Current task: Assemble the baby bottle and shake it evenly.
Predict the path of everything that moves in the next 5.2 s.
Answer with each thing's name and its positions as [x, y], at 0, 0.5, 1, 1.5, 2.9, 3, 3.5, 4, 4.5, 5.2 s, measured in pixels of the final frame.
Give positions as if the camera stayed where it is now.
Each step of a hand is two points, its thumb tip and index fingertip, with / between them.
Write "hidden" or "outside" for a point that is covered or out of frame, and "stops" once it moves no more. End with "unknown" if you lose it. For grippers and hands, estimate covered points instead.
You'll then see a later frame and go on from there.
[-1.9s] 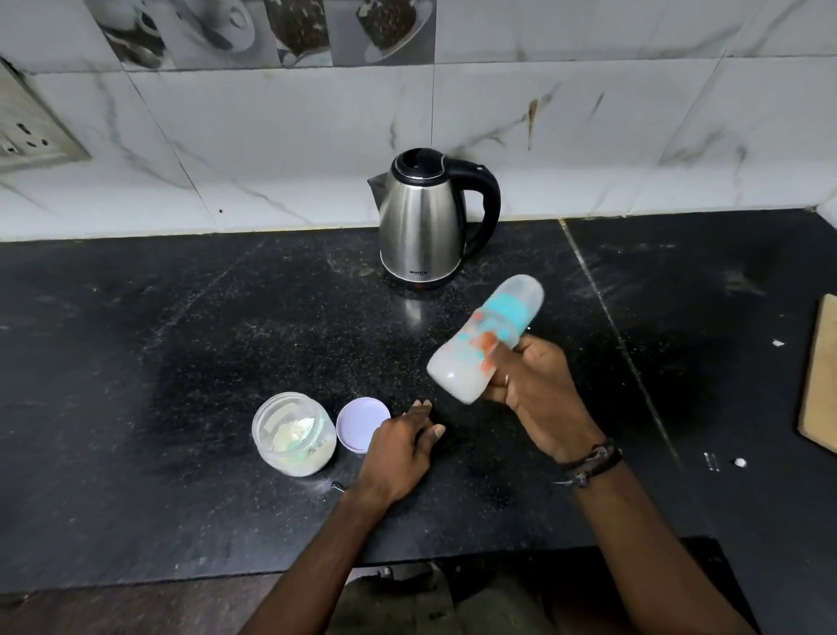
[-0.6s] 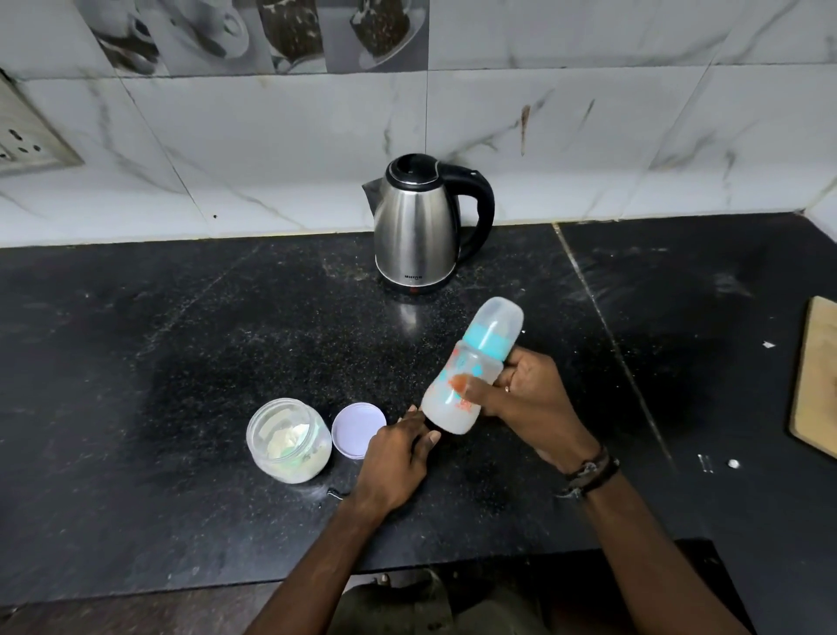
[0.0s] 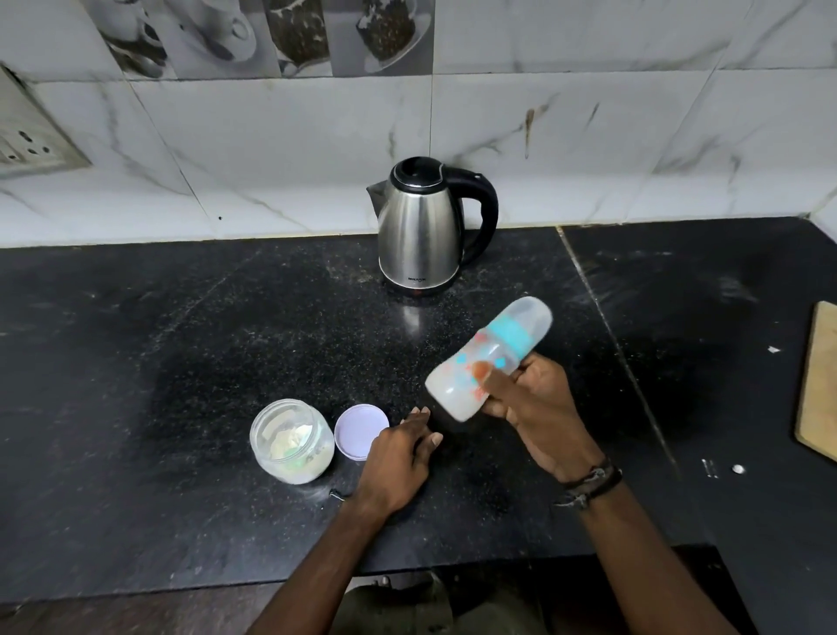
baby bottle with turquoise collar: [489, 357] [482, 372] [475, 372] [511, 340] [528, 331] [504, 345] [525, 327] [507, 338] [498, 358] [490, 368]
right hand: [472, 376]/[474, 351] [464, 395]/[475, 367] [467, 389]/[470, 359] [499, 348]/[493, 339] [515, 330]/[506, 328] [494, 344]/[489, 343] [510, 331]/[504, 326] [485, 352]/[490, 332] [483, 380]/[487, 352] [469, 388]/[484, 353]

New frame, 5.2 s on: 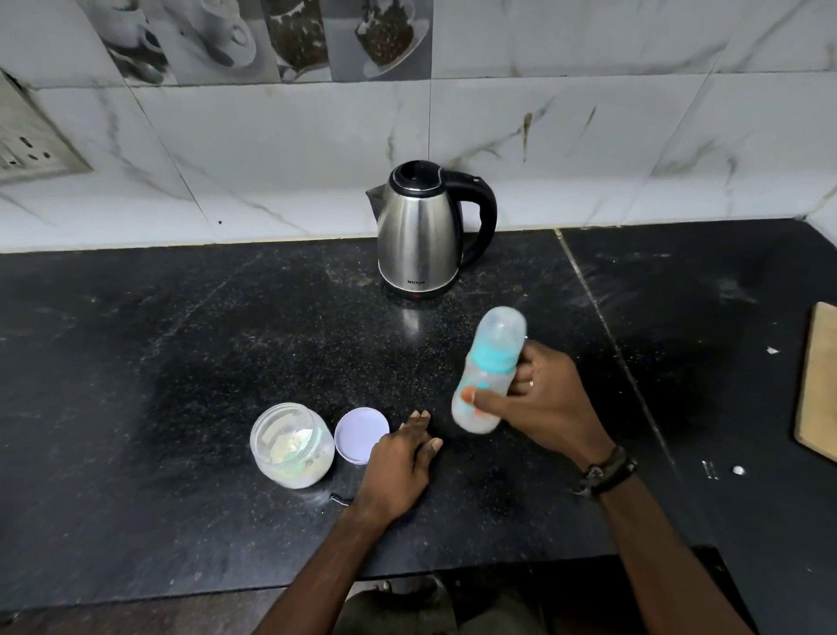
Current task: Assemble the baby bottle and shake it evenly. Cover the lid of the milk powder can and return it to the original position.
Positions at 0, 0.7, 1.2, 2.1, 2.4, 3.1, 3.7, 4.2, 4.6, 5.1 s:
baby bottle with turquoise collar: [489, 371] [496, 359] [498, 357] [464, 301] [453, 288] [448, 297] stops
lavender round lid: [361, 436] [361, 436] [361, 436] [361, 436] [361, 436] [361, 436] [361, 436] [361, 436] [360, 435] [371, 411]
left hand: [436, 439]/[432, 442] [435, 439]/[431, 444] [436, 438]/[432, 445] [435, 438]/[431, 444] [435, 438]/[430, 444] [435, 436]/[432, 442] [430, 439]/[432, 440] [400, 434]/[399, 407] [326, 457]/[224, 403] [342, 482]/[254, 418]
right hand: [469, 391]/[483, 356] [477, 384]/[481, 359] [489, 375]/[489, 352] [460, 325]/[466, 291] [449, 313]/[458, 282] [442, 320]/[452, 290] [478, 340]/[486, 329] [431, 397]/[430, 384] [335, 470]/[346, 404] [347, 440]/[347, 386]

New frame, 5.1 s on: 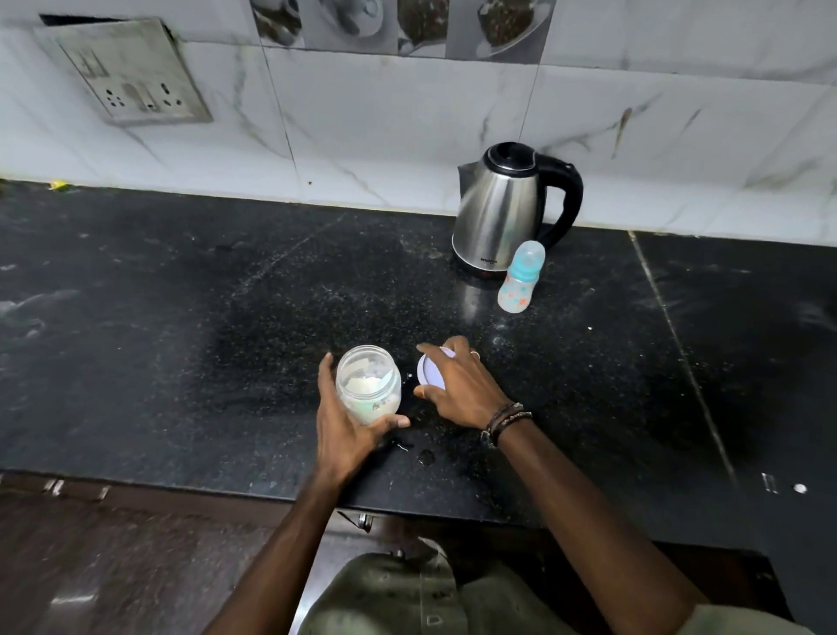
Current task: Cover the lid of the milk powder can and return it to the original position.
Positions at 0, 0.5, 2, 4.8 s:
clear milk powder jar: [369, 385] [414, 375] [450, 401] [447, 353]
lavender round lid: [438, 369] [465, 316] [457, 384] [458, 333]
left hand: [412, 424]/[337, 355] [447, 406]/[399, 343] [480, 437]/[446, 357] [471, 370]/[420, 323]
right hand: [416, 390]/[420, 343] [450, 331]/[482, 323] [444, 418]/[437, 364] [407, 326]/[470, 323]

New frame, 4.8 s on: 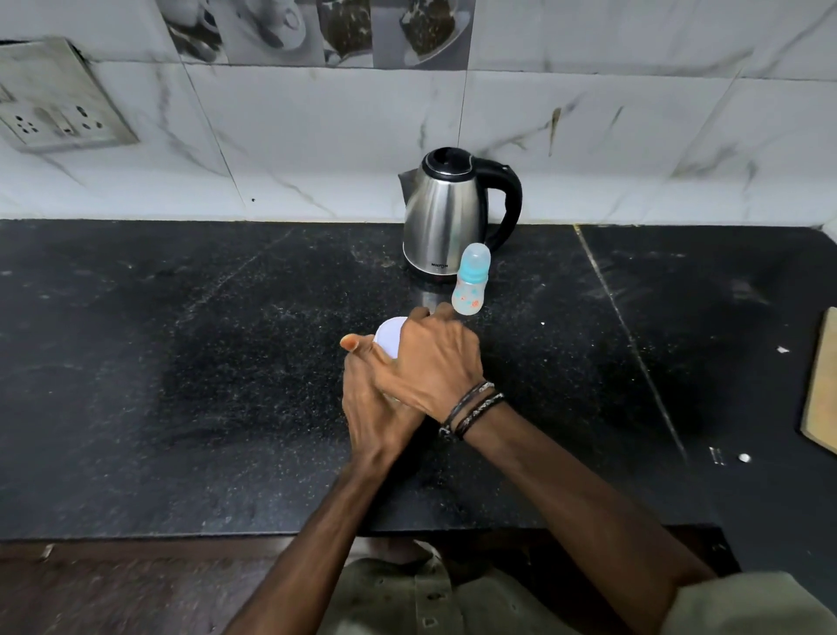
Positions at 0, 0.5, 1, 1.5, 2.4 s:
clear milk powder jar: [404, 361] [416, 361] [408, 352] [410, 353] [416, 282]
lavender round lid: [403, 343] [418, 343] [409, 334] [412, 336] [413, 269]
left hand: [424, 378]/[370, 335] [445, 377]/[388, 332] [440, 375]/[388, 325] [433, 367]/[390, 329] [442, 303]/[395, 266]
right hand: [347, 342]/[415, 331] [382, 315]/[439, 334] [417, 370]/[404, 296] [389, 356]/[429, 311] [450, 317]/[455, 313]

